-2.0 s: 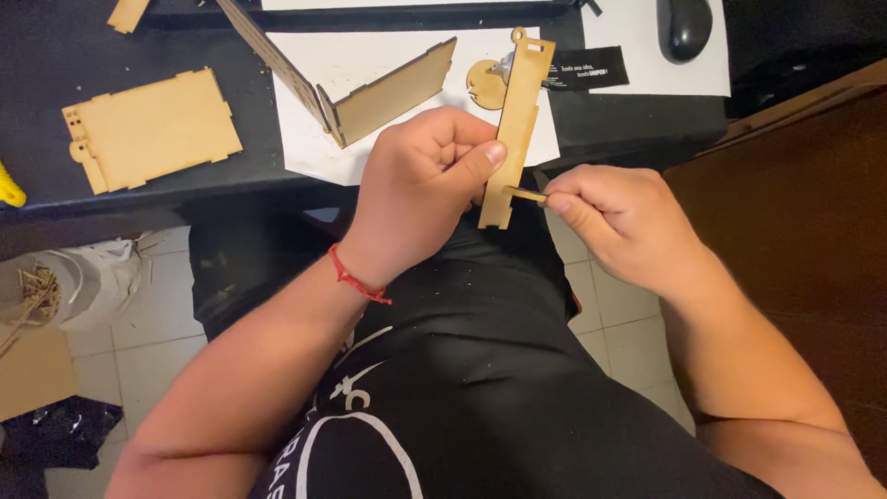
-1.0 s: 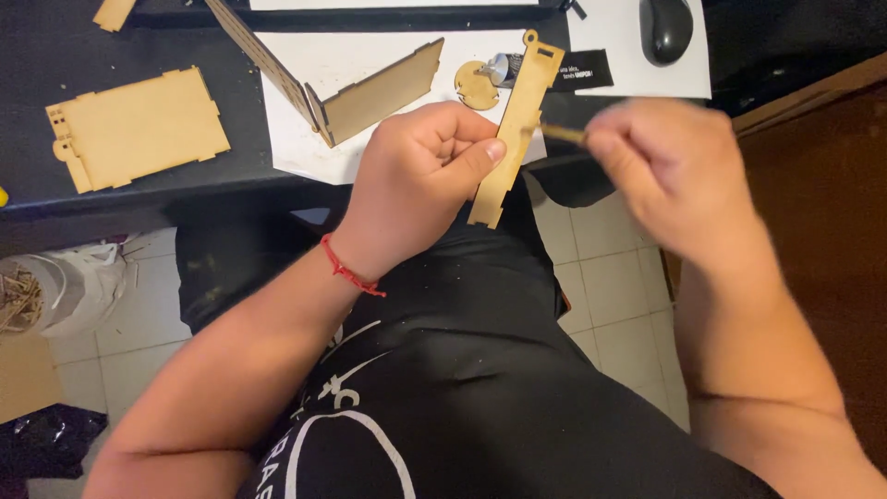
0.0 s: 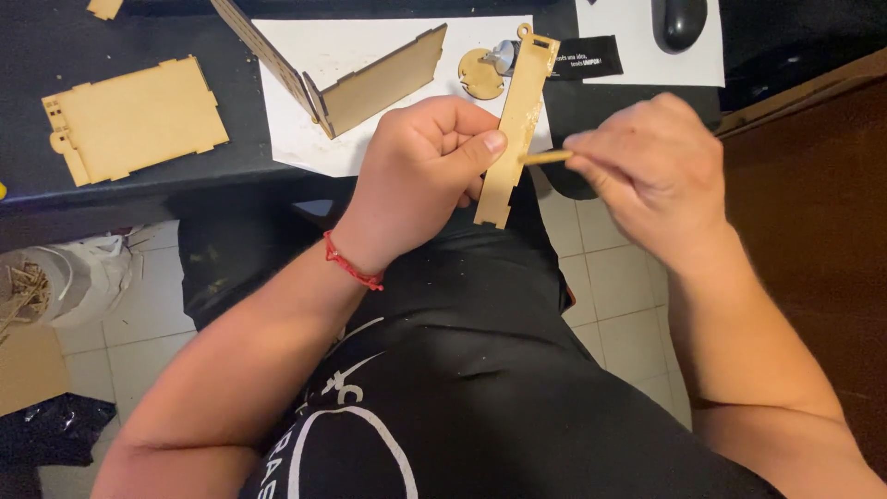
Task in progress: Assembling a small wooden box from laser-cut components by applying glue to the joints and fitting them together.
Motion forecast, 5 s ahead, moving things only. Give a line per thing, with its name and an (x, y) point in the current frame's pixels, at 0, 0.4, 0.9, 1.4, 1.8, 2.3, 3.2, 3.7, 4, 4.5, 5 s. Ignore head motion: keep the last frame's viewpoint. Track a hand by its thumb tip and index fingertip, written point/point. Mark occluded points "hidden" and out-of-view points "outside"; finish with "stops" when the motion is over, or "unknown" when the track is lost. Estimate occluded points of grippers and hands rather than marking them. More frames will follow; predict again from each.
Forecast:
narrow wooden panel with ring tab and slot: (516, 129) (517, 133) (476, 125) (470, 133) (473, 116) (471, 105) (465, 145) (447, 168) (447, 176) (440, 173) (445, 155)
thin wooden glue applicator stick: (557, 157) (563, 134) (517, 170) (538, 47) (536, 61) (546, 50) (505, 88) (501, 81) (530, 28) (531, 37) (536, 68)
left hand: (496, 139)/(495, 152) (500, 144)/(515, 149) (458, 141)/(473, 139) (456, 141)/(451, 146) (458, 122)/(458, 133) (461, 108)/(468, 120) (455, 149)/(458, 158) (437, 174)/(443, 180) (436, 182)/(429, 196) (430, 180)/(429, 193) (433, 164)/(432, 179)
right hand: (563, 155)/(569, 150) (571, 151)/(562, 148) (547, 165)/(538, 166) (555, 51)/(550, 71) (554, 64)/(553, 85) (563, 56)/(551, 72) (524, 102)/(520, 117) (523, 93)/(516, 104) (553, 54)/(547, 57) (556, 50)/(537, 48) (554, 86)/(543, 79)

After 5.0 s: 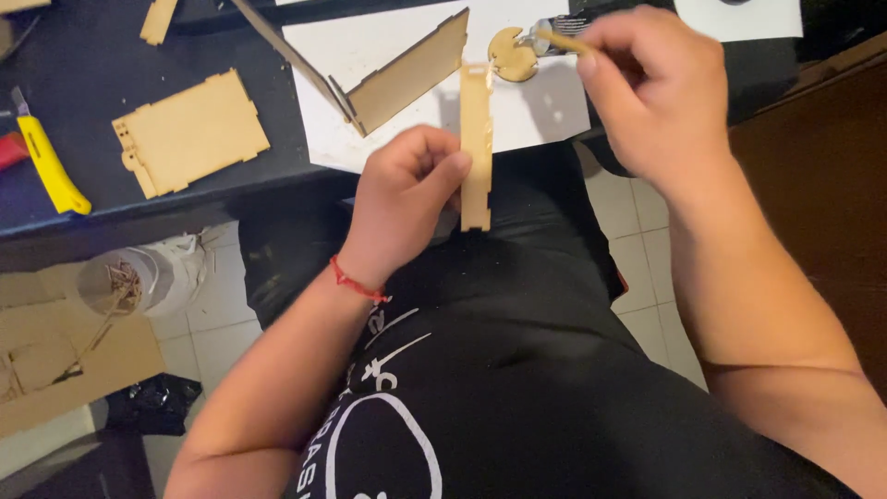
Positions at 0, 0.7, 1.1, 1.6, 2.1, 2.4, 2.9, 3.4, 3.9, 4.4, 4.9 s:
narrow wooden panel with ring tab and slot: (475, 147) (496, 94) (497, 89) (501, 91) (510, 94) (512, 91) (511, 99) (522, 110) (527, 120) (529, 131) (531, 144)
thin wooden glue applicator stick: (571, 44) (543, 166) (549, 178) (552, 158) (557, 169) (574, 142) (566, 133) (584, 104) (583, 109) (600, 98) (608, 99)
left hand: (464, 157)/(463, 173) (484, 97)/(484, 107) (486, 93)/(485, 103) (490, 96)/(486, 108) (498, 99)/(491, 114) (495, 106)/(490, 122) (494, 113)/(494, 129) (502, 127)/(496, 143) (500, 137)/(504, 151) (501, 145)/(503, 161) (503, 155)/(513, 166)
right hand: (591, 62)/(579, 55) (564, 164)/(558, 168) (570, 177)/(559, 178) (576, 160)/(564, 161) (571, 170)/(562, 170) (582, 150)/(575, 149) (576, 136)/(573, 134) (607, 113)/(593, 108) (607, 109)/(592, 108) (623, 97)/(615, 92) (630, 94)/(626, 94)

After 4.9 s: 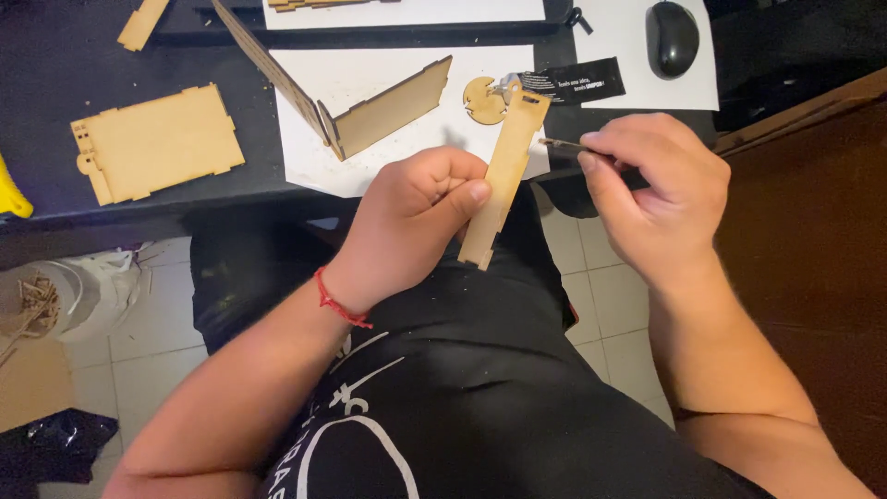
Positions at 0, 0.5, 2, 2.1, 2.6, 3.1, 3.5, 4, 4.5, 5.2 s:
narrow wooden panel with ring tab and slot: (504, 179) (510, 197) (510, 144) (513, 143) (515, 147) (501, 145) (387, 161) (353, 142) (386, 136) (494, 150)
thin wooden glue applicator stick: (571, 146) (565, 148) (546, 234) (547, 222) (543, 224) (538, 201) (531, 119) stops
left hand: (480, 186)/(487, 197) (495, 204)/(514, 215) (495, 154)/(508, 167) (498, 153)/(513, 162) (500, 156)/(518, 164) (482, 158)/(498, 164) (382, 187)/(380, 186) (362, 181)/(353, 159) (401, 153)/(396, 157) (387, 222)/(360, 206)
right hand: (589, 143)/(587, 143) (578, 143)/(573, 151) (556, 229)/(548, 221) (558, 222)/(550, 213) (556, 224)/(541, 224) (555, 207)/(538, 209) (544, 128)/(542, 114) (548, 117)/(541, 113) (482, 188)/(487, 194) (522, 128)/(527, 120)

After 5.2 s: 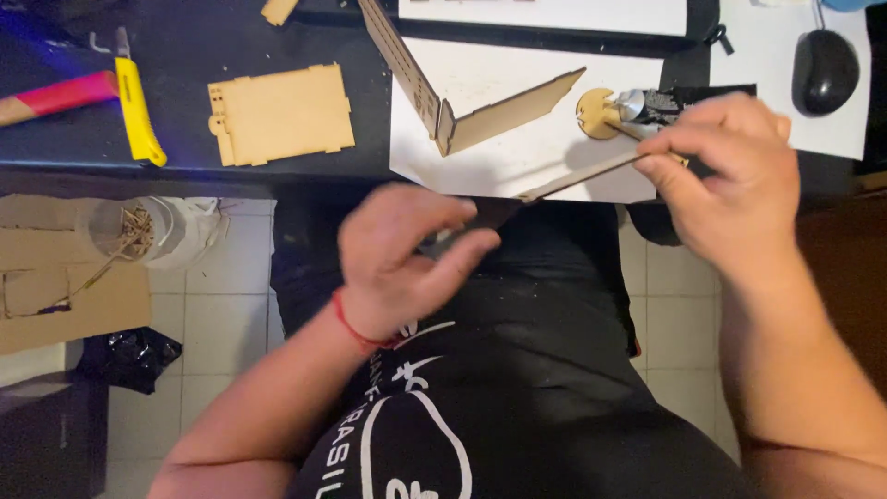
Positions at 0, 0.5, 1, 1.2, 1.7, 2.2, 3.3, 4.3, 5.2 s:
narrow wooden panel with ring tab and slot: (603, 171) (526, 72) (522, 74) (519, 78) (513, 79) (509, 79) (495, 83) stops
left hand: (495, 237)/(471, 216) (480, 135)/(468, 70) (479, 119)/(469, 90) (473, 114)/(469, 92) (469, 112)/(467, 115) (464, 103)/(459, 122) (465, 97)/(457, 122) (471, 131)/(450, 103) (484, 129)/(448, 112)
right hand: (640, 153)/(649, 146) (575, 23)/(575, 39) (563, 28)/(557, 40) (563, 34)/(560, 42) (556, 35)/(558, 52) (563, 39)/(557, 51) (493, 87)/(482, 72) stops

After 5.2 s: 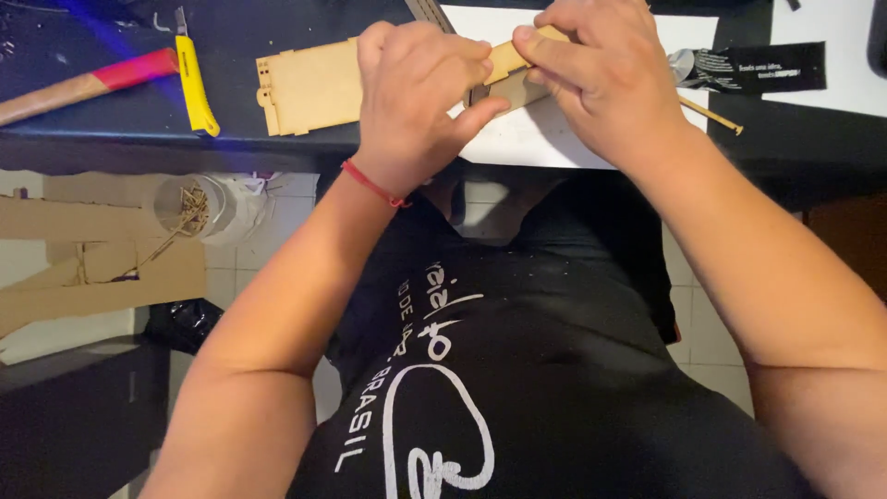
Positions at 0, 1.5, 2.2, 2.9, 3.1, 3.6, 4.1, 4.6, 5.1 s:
narrow wooden panel with ring tab and slot: (524, 50) (556, 30) (556, 30) (494, 70) (491, 73) (541, 46) (543, 38) (533, 32) (532, 31)
left hand: (517, 96)/(481, 80) (449, 218)/(417, 232) (477, 219)/(489, 204) (455, 87)/(429, 102) (470, 84)/(464, 52) (469, 76)/(466, 61) (468, 64)/(461, 46) (462, 56)/(453, 41) (468, 69)/(465, 66)
right hand: (528, 53)/(519, 41) (545, 177)/(548, 186) (509, 228)/(498, 218) (479, 3)/(487, 21) (476, 12)/(476, 15) (483, 16)/(476, 16) (486, 16)/(480, 17) (487, 27)/(476, 22) (501, 25)/(482, 21)

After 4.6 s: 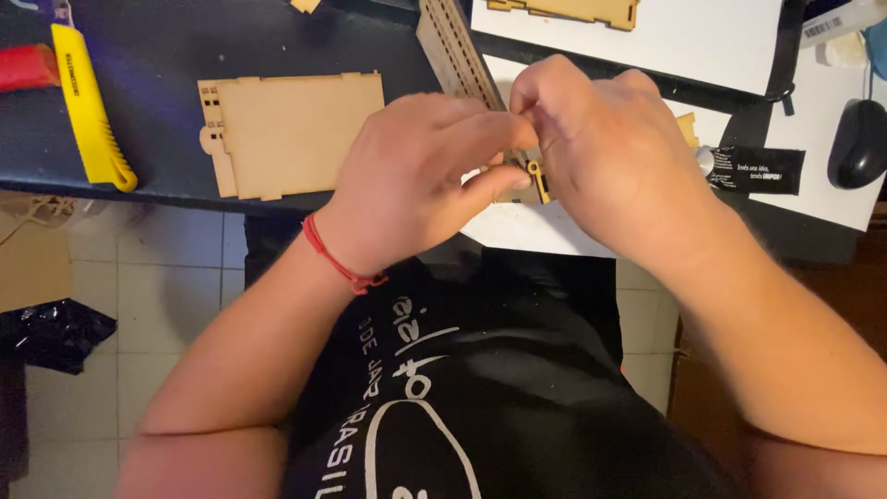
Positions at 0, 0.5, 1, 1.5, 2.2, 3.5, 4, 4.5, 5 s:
narrow wooden panel with ring tab and slot: (610, 152) (617, 159) (626, 169) (630, 174) (606, 162) (641, 158) (648, 173) stops
left hand: (521, 162)/(518, 150) (541, 198)/(533, 187) (552, 214)/(546, 197) (553, 259)/(568, 223) (570, 193)/(551, 212) (612, 209)/(622, 198) (734, 434)/(679, 382) outside/(648, 427) outside/(653, 433)
right hand: (543, 118)/(534, 113) (561, 120)/(544, 115) (548, 117)/(542, 116) (551, 118)/(541, 105) (671, 67)/(650, 20) (655, 164)/(644, 180) (786, 254)/(786, 257) outside/(770, 332) (822, 420)/(589, 448)

